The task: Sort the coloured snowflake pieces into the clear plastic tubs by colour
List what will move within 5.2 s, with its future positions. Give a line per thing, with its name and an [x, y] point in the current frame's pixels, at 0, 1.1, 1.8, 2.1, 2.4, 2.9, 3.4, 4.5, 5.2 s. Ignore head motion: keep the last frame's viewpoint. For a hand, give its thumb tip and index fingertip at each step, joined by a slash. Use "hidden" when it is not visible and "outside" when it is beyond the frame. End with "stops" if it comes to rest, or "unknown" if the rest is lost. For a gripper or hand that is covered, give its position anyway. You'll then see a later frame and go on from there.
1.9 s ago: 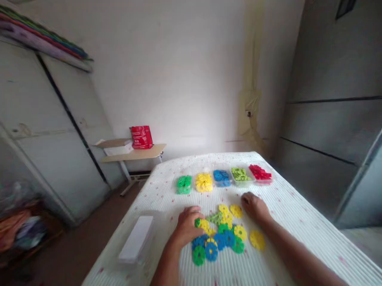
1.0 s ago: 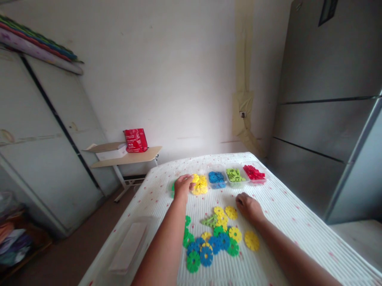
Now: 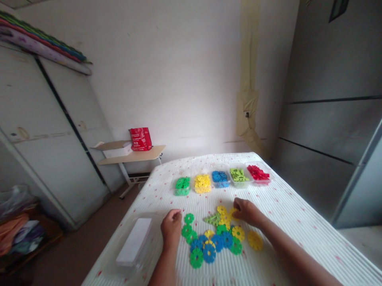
bunch of small lime green pieces: [211, 219] [211, 219] [242, 175] hidden hidden hidden hidden hidden hidden
yellow snowflake piece: [238, 233] [238, 233] [238, 233] [238, 233] [238, 233] [238, 233] [238, 233] [246, 207] [247, 209]
bunch of blue snowflake pieces: [223, 241] [223, 241] [223, 241] [223, 241] [223, 241] [223, 241] [223, 241] [223, 241] [231, 227]
overlapping blue snowflake pieces: [209, 253] [209, 253] [209, 253] [209, 253] [209, 253] [209, 253] [209, 253] [218, 244] [204, 248]
left hand: [179, 214]/[182, 213] [180, 214]/[182, 213] [180, 213]/[182, 212] [180, 213]/[182, 213] [181, 213]/[182, 213] [181, 213]/[182, 213] [195, 222]/[196, 219] [217, 251]/[221, 248] [182, 225]/[183, 225]
right hand: [237, 214]/[236, 212] [218, 227]/[213, 219] [242, 173]/[247, 181] [246, 165]/[250, 168] [255, 170]/[258, 172] [252, 171]/[249, 173] [251, 236]/[243, 224] [249, 224]/[243, 224] [235, 229]/[234, 228]

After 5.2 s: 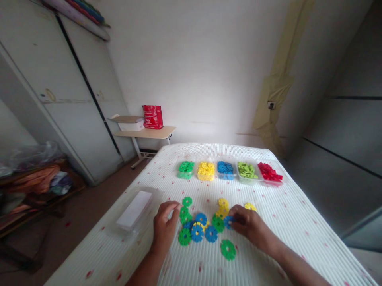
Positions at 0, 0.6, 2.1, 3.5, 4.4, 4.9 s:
bunch of blue snowflake pieces: [229, 222] [213, 236] hidden [220, 228] [211, 213] [223, 170]
overlapping blue snowflake pieces: [197, 233] [197, 233] [207, 232] [197, 227] stops
left hand: [179, 207]/[180, 207] [179, 207]/[180, 206] [208, 249]/[214, 221] [192, 231]/[197, 231] [191, 227]/[194, 228] [189, 225]/[193, 220]
right hand: [233, 224]/[231, 223] [221, 238]/[214, 229] [224, 228]/[220, 210] [221, 232]/[218, 224] [212, 217]/[212, 212] [221, 171]/[223, 167]

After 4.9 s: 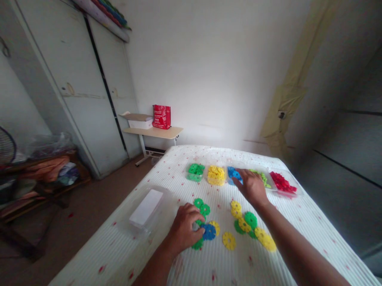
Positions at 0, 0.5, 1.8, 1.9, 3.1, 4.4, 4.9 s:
large yellow snowflake piece: [268, 242] [268, 242] [268, 242] [268, 242] [268, 242] [272, 233] [271, 238]
yellow snowflake piece: [229, 241] [229, 241] [237, 240] [238, 240] hidden hidden hidden
left hand: [200, 229]/[204, 224] [222, 241]/[215, 229] [232, 246]/[232, 235] [233, 245]/[234, 237] [203, 211]/[207, 208] [194, 208]/[197, 208] [194, 208]/[197, 208]
right hand: [235, 176]/[236, 172] [268, 218]/[266, 217] [268, 216]/[265, 219] [268, 217]/[265, 219] [268, 226]/[265, 223] [278, 248]/[272, 231] [277, 251]/[273, 238]

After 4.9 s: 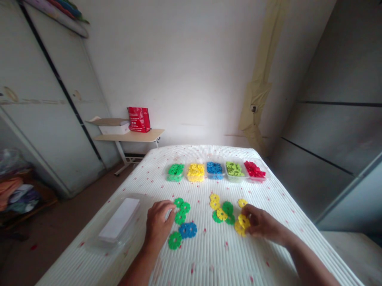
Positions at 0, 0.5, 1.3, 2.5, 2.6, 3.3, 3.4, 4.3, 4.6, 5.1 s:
large yellow snowflake piece: [244, 222] [231, 217] hidden hidden hidden hidden hidden hidden hidden hidden
green snowflake piece: [227, 208] [227, 208] [227, 208] [228, 208] [229, 209] [203, 188] [191, 177] hidden hidden hidden
bunch of green snowflake pieces: [182, 205] [182, 205] [194, 206] [206, 205] stops
overlapping blue snowflake pieces: [188, 230] [188, 230] [195, 226] [209, 231] stops
left hand: [172, 209]/[175, 209] [173, 210]/[177, 209] [201, 231]/[198, 205] [197, 208]/[198, 201] [197, 208]/[198, 201] [172, 196]/[175, 194] [170, 197]/[174, 194] [178, 202]/[181, 199] [209, 206]/[211, 198] [217, 209]/[221, 201]
right hand: [248, 233]/[245, 222] [240, 223]/[231, 213] [233, 208]/[227, 207] [231, 214]/[225, 207] [231, 215]/[227, 210] [201, 193]/[201, 187] [187, 177]/[188, 175] [245, 193]/[246, 196] [245, 194]/[245, 197] [244, 195]/[243, 198]

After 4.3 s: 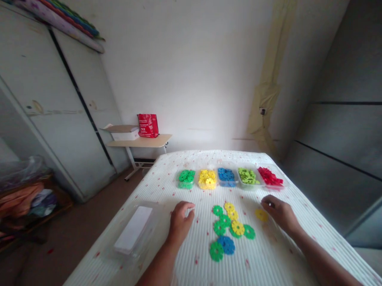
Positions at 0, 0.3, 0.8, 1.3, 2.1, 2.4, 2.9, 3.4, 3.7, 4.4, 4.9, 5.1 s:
bunch of green snowflake pieces: [221, 215] [221, 215] [221, 215] [221, 215] [221, 215] [221, 215] [221, 215] [222, 215] [220, 216] [220, 221] [190, 170] [190, 176]
left hand: [191, 211]/[194, 208] [224, 217]/[226, 208] [233, 221]/[236, 211] [234, 220]/[236, 216] [202, 198]/[206, 198] [193, 208]/[196, 207] [198, 213]/[201, 212] [225, 226]/[222, 208] [221, 221]/[219, 209] [215, 222]/[219, 218] [190, 168]/[190, 169] [190, 176]/[187, 174]
right hand: [263, 204]/[264, 207] [263, 204]/[263, 207] [262, 206]/[261, 209] [262, 206]/[260, 208] [262, 206]/[261, 209] [261, 213]/[259, 211] [264, 218]/[259, 214] stops

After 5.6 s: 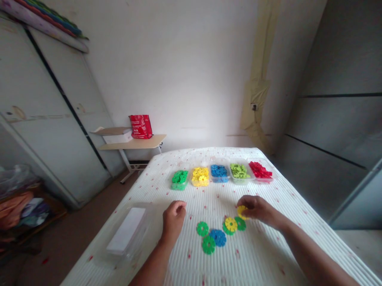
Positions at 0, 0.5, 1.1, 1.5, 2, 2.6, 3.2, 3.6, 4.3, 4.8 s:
yellow snowflake piece: [242, 212] [232, 222] [206, 171] hidden hidden hidden hidden hidden hidden hidden
yellow snowflake piece: [230, 224] [231, 225] [205, 173] hidden hidden hidden hidden hidden hidden hidden
green snowflake piece: [228, 229] [228, 229] [228, 229] [228, 229] [228, 229] [228, 229] [233, 230] [214, 209] [188, 180] hidden
green snowflake piece: [240, 224] [240, 224] [240, 224] [240, 224] [240, 224] [240, 224] [240, 224] [241, 224] [189, 179] hidden
left hand: [183, 206]/[186, 205] [183, 208]/[186, 205] [181, 207]/[185, 205] [181, 207]/[185, 205] [202, 214]/[206, 211] [227, 228]/[225, 225] [227, 227]/[230, 226] [237, 222]/[244, 223] [189, 178]/[190, 175] [180, 195]/[183, 194]
right hand: [244, 214]/[238, 211] [239, 227]/[232, 222] [205, 173]/[207, 170] [223, 173]/[223, 173] [244, 201]/[242, 203] stops

